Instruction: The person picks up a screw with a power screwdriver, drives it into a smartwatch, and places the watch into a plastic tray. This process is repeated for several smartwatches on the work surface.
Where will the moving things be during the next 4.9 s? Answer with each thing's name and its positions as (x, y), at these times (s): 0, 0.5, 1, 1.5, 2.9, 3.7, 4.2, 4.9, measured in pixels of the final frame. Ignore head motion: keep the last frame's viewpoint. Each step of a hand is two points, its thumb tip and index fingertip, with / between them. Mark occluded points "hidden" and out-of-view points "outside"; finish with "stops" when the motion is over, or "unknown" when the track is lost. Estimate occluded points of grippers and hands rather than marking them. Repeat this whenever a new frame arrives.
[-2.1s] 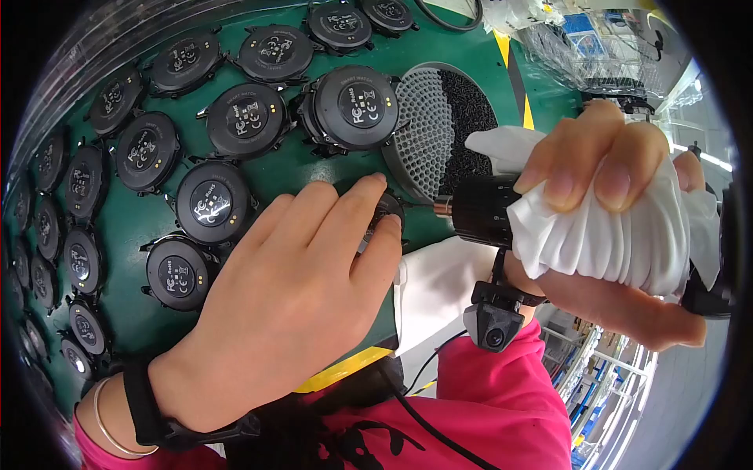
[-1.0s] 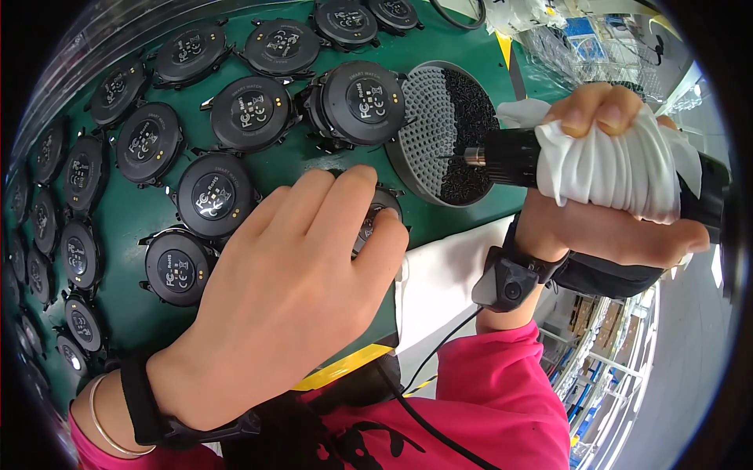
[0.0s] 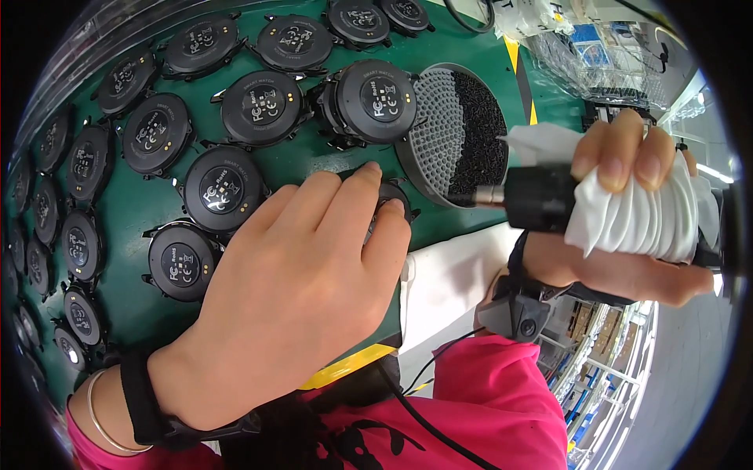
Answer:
power screwdriver wrapped in white cloth: (606, 206) (586, 233) (576, 274) (613, 179) (612, 199) (601, 200) (599, 199) (604, 222)
black round smartwatch: (379, 204) (379, 205) (377, 205) (385, 132) (373, 85) stops
black round smartwatch: (222, 188) (222, 188) (222, 188) hidden (356, 252) (367, 232) (371, 227) (381, 225)
left hand: (341, 257)/(380, 208) (341, 259)/(380, 207) (345, 261)/(382, 207) (343, 209)/(403, 149) (346, 280)/(372, 250) (337, 268)/(387, 230) (341, 266)/(392, 228) (348, 267)/(394, 229)
right hand: (692, 318)/(689, 175) (669, 365)/(685, 157) (656, 391)/(693, 166) (678, 288)/(673, 136) (673, 336)/(671, 150) (673, 325)/(671, 145) (676, 327)/(672, 148) (669, 359)/(685, 171)

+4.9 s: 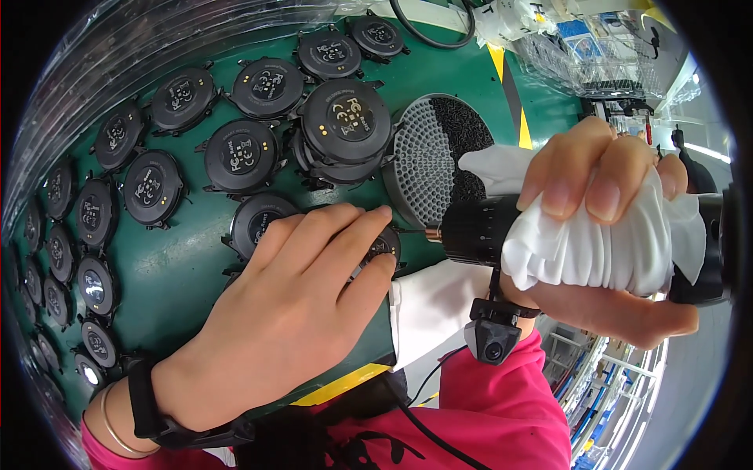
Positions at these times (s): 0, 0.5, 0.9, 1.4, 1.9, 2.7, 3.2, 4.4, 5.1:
power screwdriver wrapped in white cloth: (582, 241) (570, 249) (565, 268) (584, 195) (592, 215) (561, 271) (582, 195) (567, 252) (552, 273)
black round smartwatch: (371, 249) (367, 248) (368, 247) (358, 241) (360, 238) stops
left hand: (337, 294)/(376, 257) (345, 296)/(370, 257) (347, 296)/(368, 257) (343, 301)/(381, 253) (338, 297)/(377, 249) (339, 299)/(374, 249) (334, 292)/(375, 238) (332, 287)/(371, 234) unknown
right hand: (658, 376)/(672, 182) (647, 380)/(672, 188) (640, 412)/(677, 219) (680, 300)/(668, 137) (680, 334)/(685, 165) (632, 421)/(653, 239) (679, 291)/(653, 137) (641, 419)/(681, 205) (626, 457)/(717, 237)

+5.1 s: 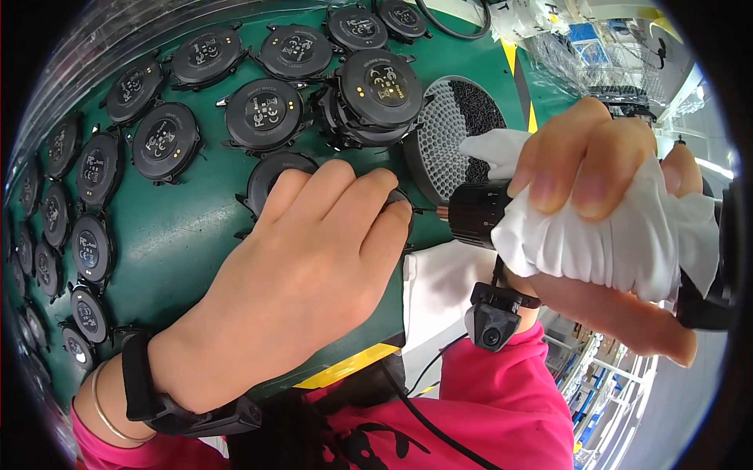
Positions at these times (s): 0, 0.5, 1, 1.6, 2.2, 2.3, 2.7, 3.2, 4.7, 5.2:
power screwdriver wrapped in white cloth: (585, 237) (586, 229) (593, 176) (600, 184) (585, 240) (581, 266) (590, 212) (612, 185) (590, 223) (597, 246)
black round smartwatch: (382, 215) (382, 216) (375, 210) (377, 210) (383, 210) (383, 208) (378, 211) (381, 93) stops
black round smartwatch: (280, 183) (280, 183) (280, 183) (280, 183) (280, 183) (280, 183) (280, 183) hidden (385, 220) (382, 217)

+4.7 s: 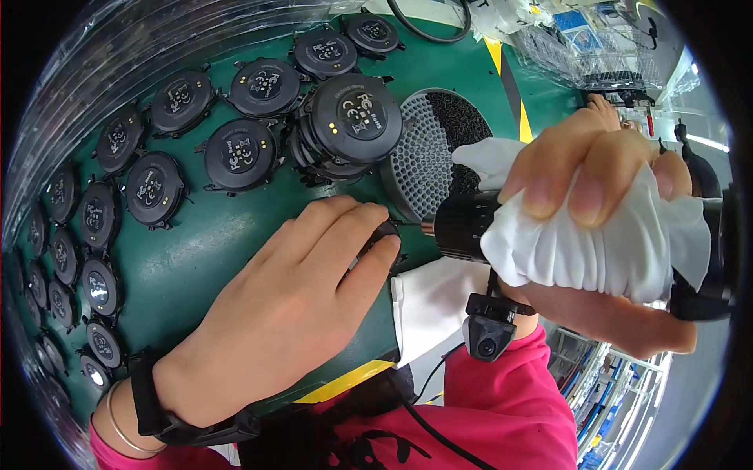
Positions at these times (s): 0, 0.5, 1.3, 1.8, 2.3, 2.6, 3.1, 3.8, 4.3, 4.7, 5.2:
power screwdriver wrapped in white cloth: (576, 241) (571, 281) (588, 195) (605, 212) (587, 257) (575, 290) (594, 221) (605, 210) (575, 268) (580, 244) (581, 195)
left hand: (329, 287)/(384, 242) (332, 285)/(373, 254) (336, 291)/(383, 244) (340, 295)/(380, 245) (341, 297)/(381, 246) (341, 300)/(382, 244) (340, 305)/(374, 241) (336, 283)/(372, 232) (338, 283)/(375, 233) (334, 288)/(378, 241) (334, 282)/(380, 234)
right hand: (641, 407)/(686, 198) (603, 465)/(689, 232) (672, 303)/(663, 130) (684, 314)/(685, 157) (645, 417)/(676, 229) (643, 419)/(672, 225) (680, 318)/(676, 158) (691, 307)/(682, 152) (642, 416)/(683, 216) (680, 334)/(687, 176) (687, 298)/(663, 120)

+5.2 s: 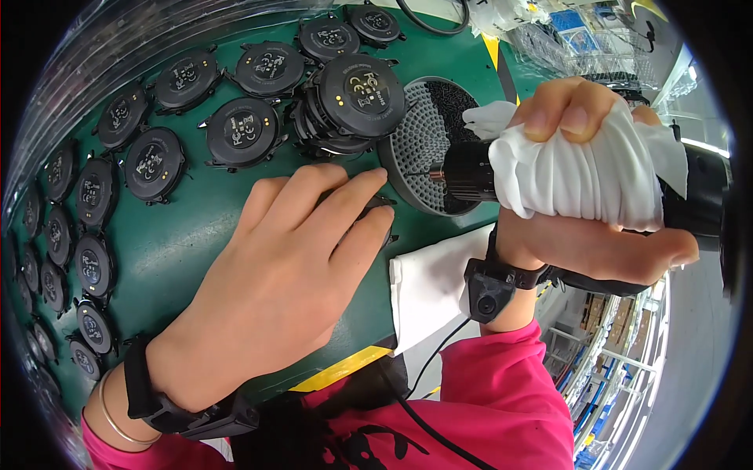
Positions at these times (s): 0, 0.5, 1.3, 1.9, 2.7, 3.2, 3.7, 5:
power screwdriver wrapped in white cloth: (576, 179) (595, 213) (582, 210) (610, 180) (630, 188) (618, 184) (609, 211) (607, 212)
black round smartwatch: (362, 217) (367, 214) (362, 211) (366, 130) stops
black round smartwatch: hidden hidden hidden (281, 259) (297, 258) (352, 259) (376, 255) (364, 245)
left hand: (332, 267)/(379, 217) (334, 262)/(371, 203) (335, 267)/(374, 210) (217, 297)/(180, 131) (305, 314)/(331, 259) (324, 294)/(376, 243) (345, 295)/(393, 251) (351, 292)/(389, 242)
right hand: (683, 282)/(653, 105) (683, 318)/(681, 160) (676, 322)/(656, 163) (675, 248)/(648, 117) (684, 310)/(629, 150) (694, 291)/(627, 144) (694, 318)/(653, 168) (688, 325)/(669, 154)

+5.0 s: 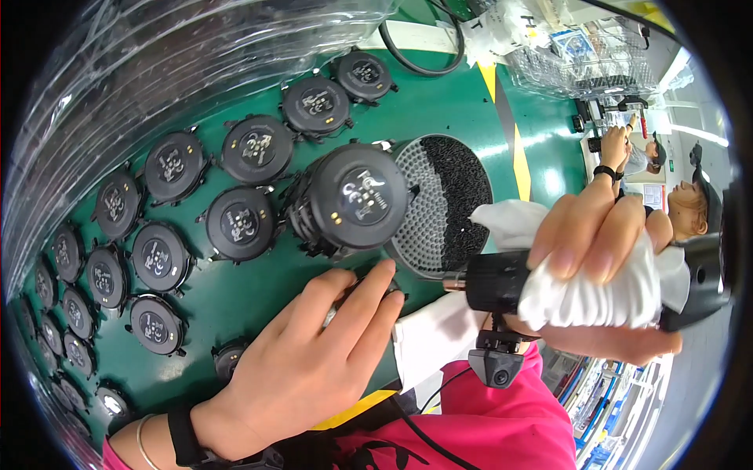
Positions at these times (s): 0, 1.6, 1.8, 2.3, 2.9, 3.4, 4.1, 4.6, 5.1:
power screwdriver wrapped in white cloth: (588, 286) (553, 371) (562, 337) (582, 289) (585, 315) (557, 338) (587, 272) (578, 294) (580, 321)
black round smartwatch: (362, 296) (363, 303) (364, 300) (358, 311) (368, 307) (376, 301) (369, 310) (356, 300) (370, 307)
left hand: (353, 342)/(384, 301) (356, 338)/(374, 308) (358, 337)/(376, 305) (341, 348)/(376, 309) (343, 342)/(376, 308) (348, 337)/(381, 304) (359, 338)/(379, 302) (344, 331)/(368, 291) (370, 342)/(392, 305)
right hand: (657, 385)/(660, 235) (593, 451)/(619, 319) (648, 405)/(645, 262) (580, 386)/(579, 277) (634, 422)/(647, 282) (569, 449)/(606, 343) (650, 373)/(633, 219) (652, 397)/(642, 239) (658, 403)/(652, 278)

